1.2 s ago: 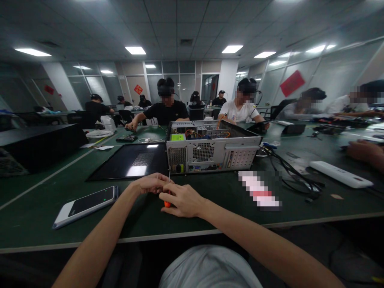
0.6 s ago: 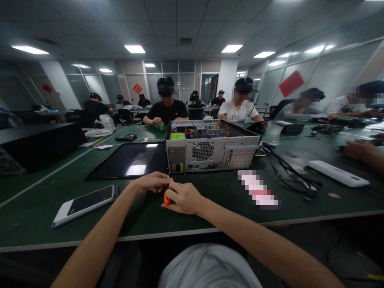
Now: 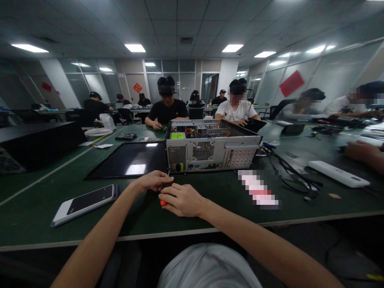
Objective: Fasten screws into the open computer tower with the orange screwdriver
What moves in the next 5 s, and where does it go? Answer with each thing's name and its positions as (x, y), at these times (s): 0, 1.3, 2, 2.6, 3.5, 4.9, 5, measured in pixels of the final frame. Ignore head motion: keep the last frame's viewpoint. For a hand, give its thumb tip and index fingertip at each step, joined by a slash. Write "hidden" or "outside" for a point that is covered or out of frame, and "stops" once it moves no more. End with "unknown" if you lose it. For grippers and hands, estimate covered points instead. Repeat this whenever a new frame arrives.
left hand: (176, 179)/(168, 185) (176, 179)/(170, 184) (174, 175)/(170, 179) (172, 175)/(173, 176) (173, 177)/(172, 180) (169, 179)/(164, 181) (169, 181)/(165, 180)

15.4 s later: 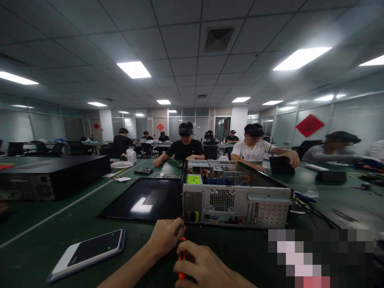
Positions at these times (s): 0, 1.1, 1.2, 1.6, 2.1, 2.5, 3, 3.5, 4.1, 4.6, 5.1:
left hand: (180, 226)/(181, 229) (178, 226)/(180, 228) (179, 227)/(180, 228) (180, 226)/(179, 228) (181, 230)/(177, 232) (180, 228)/(175, 229) (184, 233)/(175, 241) (184, 238)/(176, 243) (171, 207)/(165, 215) (194, 191)/(191, 184) (195, 192)/(191, 183)
right hand: outside/(175, 268) (179, 284)/(174, 274) (176, 287)/(175, 273) (177, 283)/(172, 269) (175, 287)/(174, 271) (174, 283)/(171, 266) (177, 279)/(170, 267) (173, 281)/(172, 261) (176, 274)/(171, 263) (174, 280)/(170, 259) (171, 287)/(172, 268)

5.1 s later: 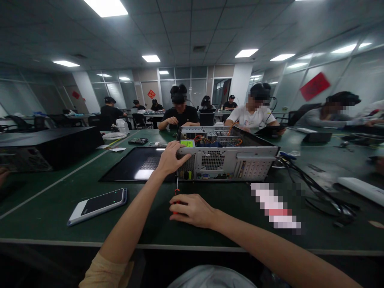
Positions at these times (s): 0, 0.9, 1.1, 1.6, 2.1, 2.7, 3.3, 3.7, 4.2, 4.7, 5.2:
left hand: (189, 155)/(186, 147) (190, 157)/(185, 150) (190, 158)/(185, 150) (190, 158)/(184, 138) (190, 155)/(184, 149) stops

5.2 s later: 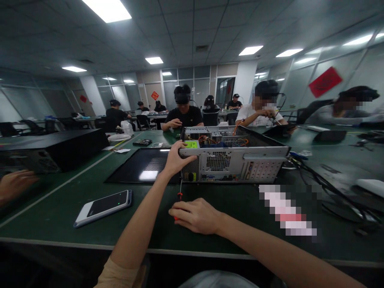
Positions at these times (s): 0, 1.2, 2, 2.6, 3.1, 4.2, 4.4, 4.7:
left hand: (194, 157)/(186, 151) (186, 160)/(185, 152) (189, 161)/(185, 151) (193, 159)/(185, 151) (193, 156)/(185, 151) (184, 154)/(185, 152) stops

